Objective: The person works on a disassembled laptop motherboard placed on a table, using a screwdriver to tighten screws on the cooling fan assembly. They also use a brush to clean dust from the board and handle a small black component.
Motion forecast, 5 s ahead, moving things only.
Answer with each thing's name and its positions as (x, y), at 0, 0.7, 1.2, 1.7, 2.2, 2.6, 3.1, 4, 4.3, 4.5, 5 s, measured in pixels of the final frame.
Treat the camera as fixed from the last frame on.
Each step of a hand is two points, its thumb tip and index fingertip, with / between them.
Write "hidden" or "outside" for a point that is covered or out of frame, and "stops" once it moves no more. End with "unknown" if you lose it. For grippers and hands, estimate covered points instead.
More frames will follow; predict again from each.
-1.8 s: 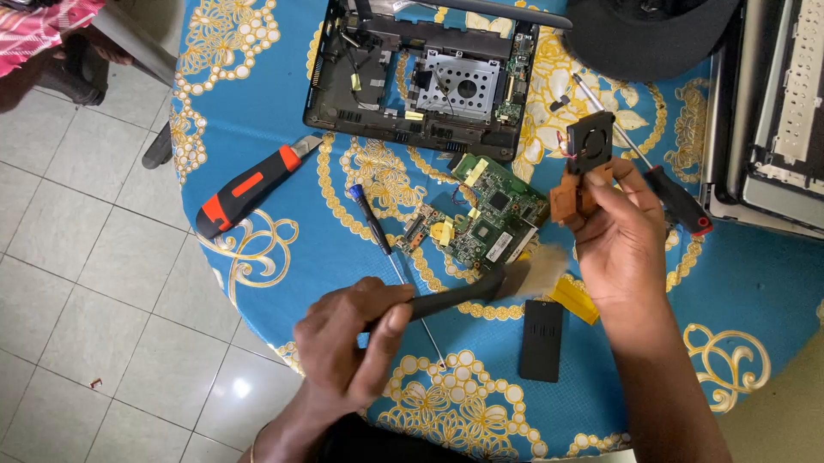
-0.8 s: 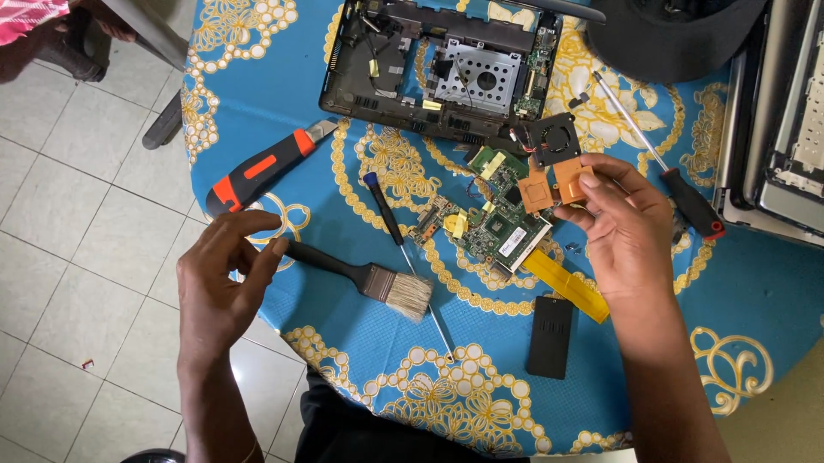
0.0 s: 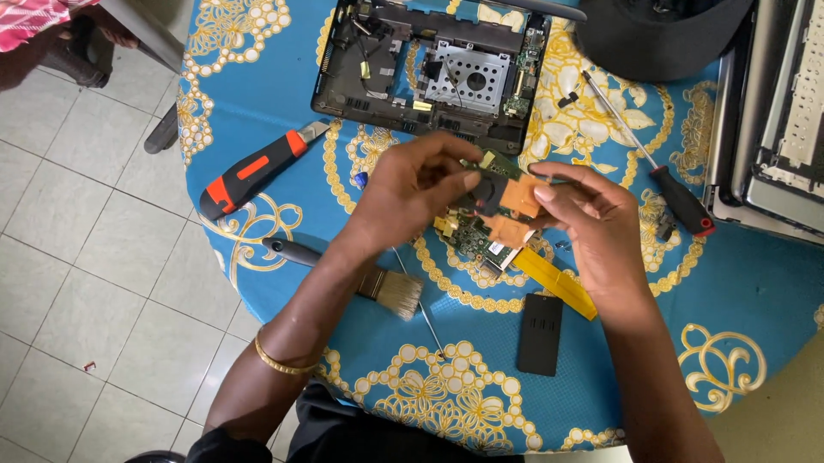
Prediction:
cooling fan with copper heatsink: (503, 203) (475, 198) (473, 200) (474, 200) (460, 179) (474, 193) (482, 196) (472, 201) (475, 202) (477, 200) (474, 193)
left hand: (469, 180)/(480, 159) (456, 170)/(466, 154) (454, 173)/(462, 154) (451, 168)/(457, 153) (437, 150)/(440, 138) (451, 159)/(460, 146) (456, 165)/(465, 149) (456, 167)/(457, 160) (459, 170)/(458, 163) (458, 169)/(458, 164) (454, 157)/(457, 150)
right hand: (538, 196)/(538, 172) (542, 182)/(546, 172) (537, 191)/(542, 178) (535, 189)/(541, 174) (538, 189)/(541, 174) (537, 185)/(542, 174) (514, 201)/(515, 185) (515, 199)/(512, 189) (516, 201)/(514, 190) (518, 200)/(516, 188) (518, 198)/(517, 174)

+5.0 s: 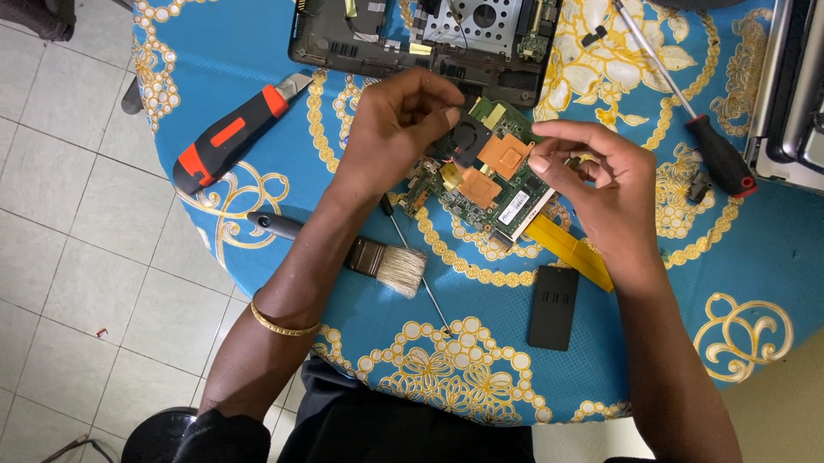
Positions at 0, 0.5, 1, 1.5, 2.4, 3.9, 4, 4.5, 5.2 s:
cooling fan with copper heatsink: (483, 154) (512, 118) (481, 157) (486, 165) stops
left hand: (460, 112)/(463, 103) (452, 114)/(471, 105) (448, 136)/(446, 146) (457, 143)/(451, 152) (455, 139)/(453, 148) (455, 141)/(437, 156) (452, 143)/(436, 157) stops
right hand: (535, 159)/(534, 131) (525, 167)/(516, 163) (551, 155)/(544, 154) (560, 145)/(561, 135) (546, 156)/(544, 143) (528, 156)/(531, 141) stops

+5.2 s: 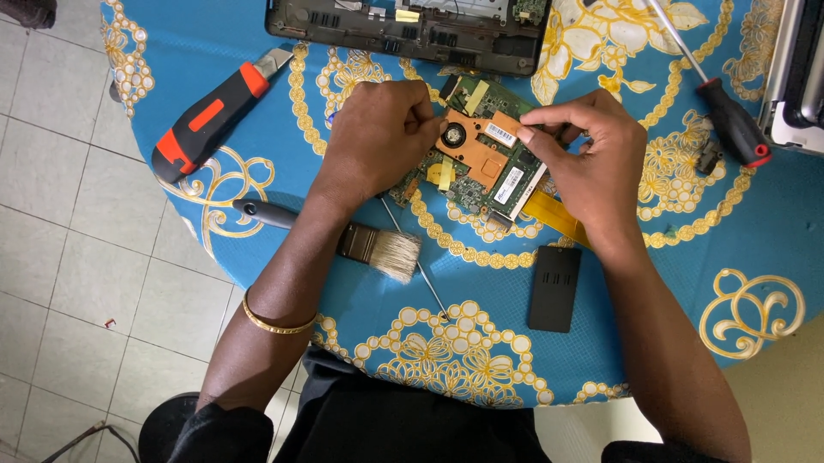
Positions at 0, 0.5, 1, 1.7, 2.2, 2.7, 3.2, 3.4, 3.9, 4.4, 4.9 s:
left hand: (440, 121)/(422, 134) (441, 122)/(426, 134) (445, 125)/(423, 134) (444, 122)/(421, 132) (441, 121)/(425, 130) (443, 123)/(425, 132) (444, 122)/(426, 130) (443, 120)/(424, 130) (441, 120)/(431, 119) (440, 122)/(436, 120) (287, 151)/(290, 132)
right hand: (523, 128)/(527, 114) (523, 126)/(527, 115) (509, 141)/(522, 115) (505, 143)/(521, 120) (550, 114)/(546, 104) (546, 131)/(530, 119) (514, 127)/(527, 122) (515, 130)/(523, 111) (500, 140)/(501, 123) (492, 167)/(502, 135) (488, 165)/(501, 131)

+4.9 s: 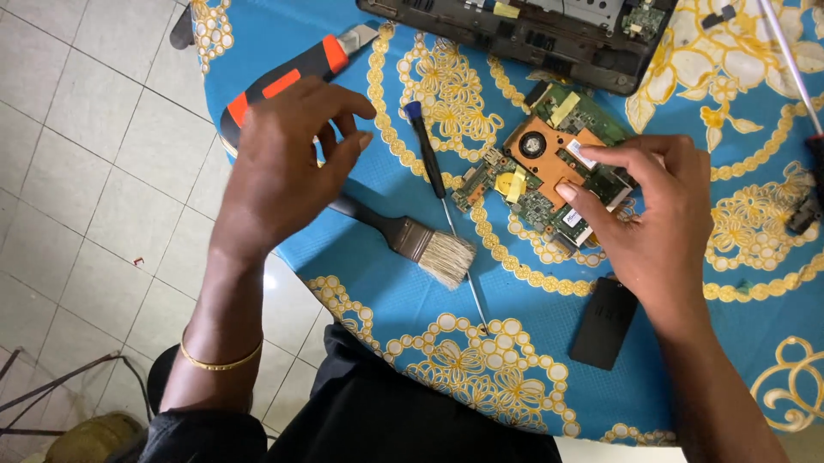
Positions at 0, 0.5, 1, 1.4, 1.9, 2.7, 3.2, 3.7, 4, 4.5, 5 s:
black screwdriver with blue cap: (442, 195) (442, 195) (442, 195) (442, 195) (442, 195) (442, 195) (442, 195) (442, 195) (451, 236) (440, 234) (289, 227)
left hand: (362, 137)/(370, 119) (374, 114)/(397, 98) (397, 110)/(401, 106) (401, 99)/(396, 103) (530, 195)/(550, 203) (545, 196)/(555, 201) (508, 242)/(509, 252) (422, 180)/(436, 176) (407, 188)/(429, 189) (383, 209)/(393, 194) (197, 219)/(207, 189)
right hand: (562, 184)/(585, 151) (566, 185)/(588, 148) (569, 186)/(586, 146) (570, 187)/(588, 148) (576, 193)/(591, 150) (571, 191)/(594, 153) (566, 182)/(595, 152) (569, 186)/(593, 152) (571, 188)/(593, 154) (592, 191)/(590, 171) (510, 269)/(520, 261)

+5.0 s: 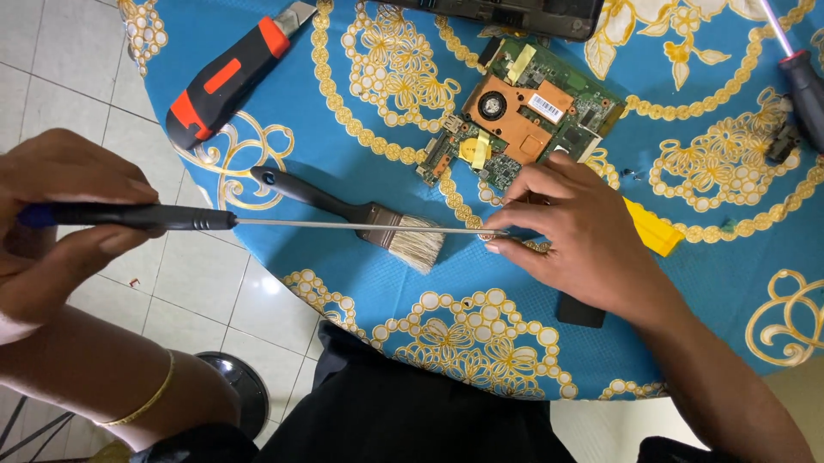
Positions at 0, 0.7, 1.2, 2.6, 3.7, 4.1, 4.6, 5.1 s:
black screwdriver with blue cap: (236, 221) (238, 224) (251, 253) (287, 258) (313, 244) (318, 241) (319, 239) (334, 234)
left hand: (139, 226)/(145, 193) (156, 239)/(159, 203) (164, 269)/(175, 230) (210, 293)/(198, 239) (245, 267)/(222, 232) (253, 262)/(238, 230) (266, 263)/(236, 231) (285, 267)/(253, 237)
right hand: (482, 237)/(490, 228) (480, 231)/(488, 232) (500, 236)/(504, 229) (540, 217)/(580, 185) (616, 184)/(626, 164) (629, 175)/(628, 163) (639, 168)/(635, 159) (654, 155)/(648, 142)

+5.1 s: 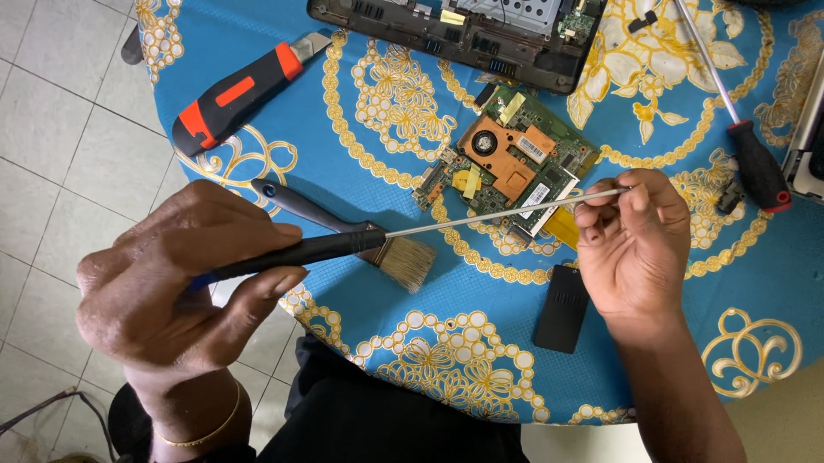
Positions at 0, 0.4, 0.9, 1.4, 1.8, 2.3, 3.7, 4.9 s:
black screwdriver with blue cap: (382, 237) (407, 267) (399, 256) (414, 257) (406, 257) (420, 249) (390, 183) (425, 162)
left hand: (301, 270)/(274, 241) (326, 336)/(322, 269) (263, 333)/(231, 353) (308, 295)/(282, 298) (299, 310)/(293, 258) (324, 304)/(325, 246) (341, 156)/(339, 157) (403, 123)/(393, 143)
right hand: (627, 196)/(622, 185) (618, 198)/(608, 189) (615, 202)/(606, 185) (621, 201)/(609, 191) (624, 201)/(613, 194) (622, 197)/(611, 187) (525, 178)/(532, 158) (521, 184)/(532, 163)

